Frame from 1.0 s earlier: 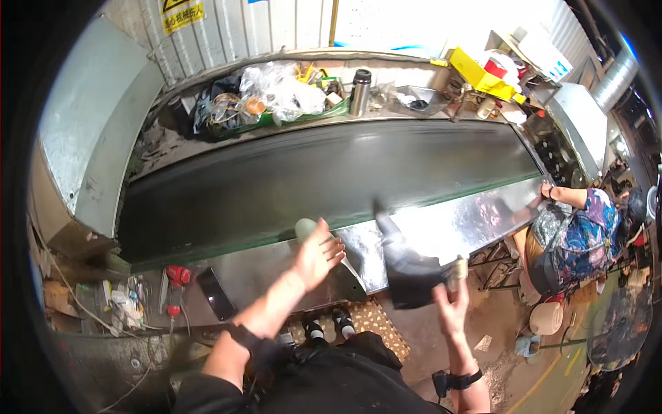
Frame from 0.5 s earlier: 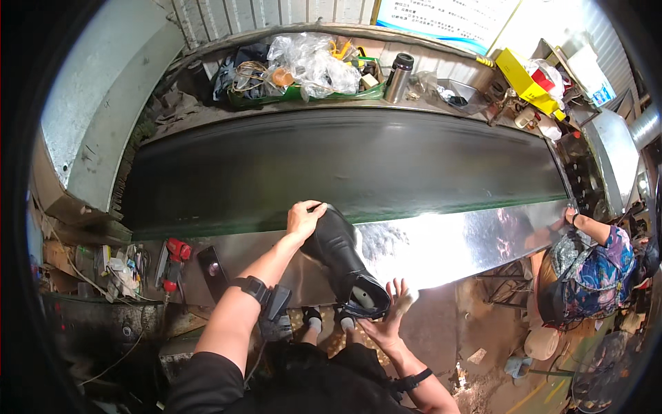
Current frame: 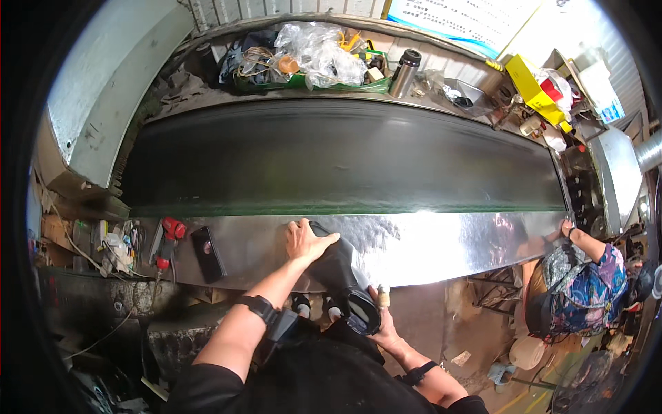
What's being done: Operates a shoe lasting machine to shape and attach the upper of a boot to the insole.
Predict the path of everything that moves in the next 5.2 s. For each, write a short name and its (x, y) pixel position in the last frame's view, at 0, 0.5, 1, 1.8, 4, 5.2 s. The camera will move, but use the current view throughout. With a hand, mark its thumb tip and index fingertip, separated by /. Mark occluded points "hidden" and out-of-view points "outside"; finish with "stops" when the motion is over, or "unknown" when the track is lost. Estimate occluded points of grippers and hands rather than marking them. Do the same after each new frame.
black leather boot: (339, 274) (326, 274) (226, 352) outside stops
pale green shoe last: (358, 309) (354, 314) (288, 382) outside outside outside
left hand: (333, 233)/(304, 223) (307, 229)/(300, 234) (177, 303)/(179, 301) outside outside/(217, 410) (175, 390)/(184, 379)
right hand: (353, 323)/(373, 287) (352, 333)/(363, 287) (250, 308)/(242, 282) outside/(156, 408) (186, 335)/(185, 308) outside/(236, 393)

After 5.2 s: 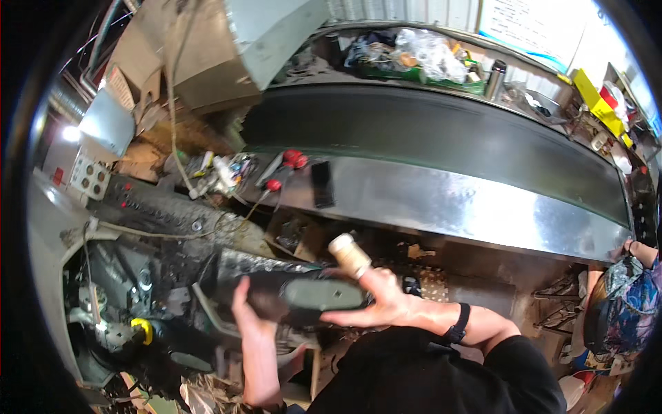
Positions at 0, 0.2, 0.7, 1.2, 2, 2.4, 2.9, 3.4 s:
black leather boot: (178, 343) (178, 343) (178, 343) (178, 343) (178, 343) (178, 343) (177, 344) (208, 310)
black leather boot: (300, 297) (429, 220) (567, 165) stops
left hand: (242, 280)/(258, 274) (351, 226)/(363, 230) (369, 252)/(366, 252) (382, 239)/(382, 219) (384, 240)/(387, 216) (374, 241)/(372, 223) (202, 350)/(174, 371) (223, 337)/(200, 323)
right hand: (336, 317)/(336, 256) (457, 203)/(473, 182) (532, 184)/(542, 180) (508, 200)/(519, 186) (490, 201)/(499, 188) (503, 195)/(515, 180) (505, 233)/(520, 218) (396, 235)/(413, 188)

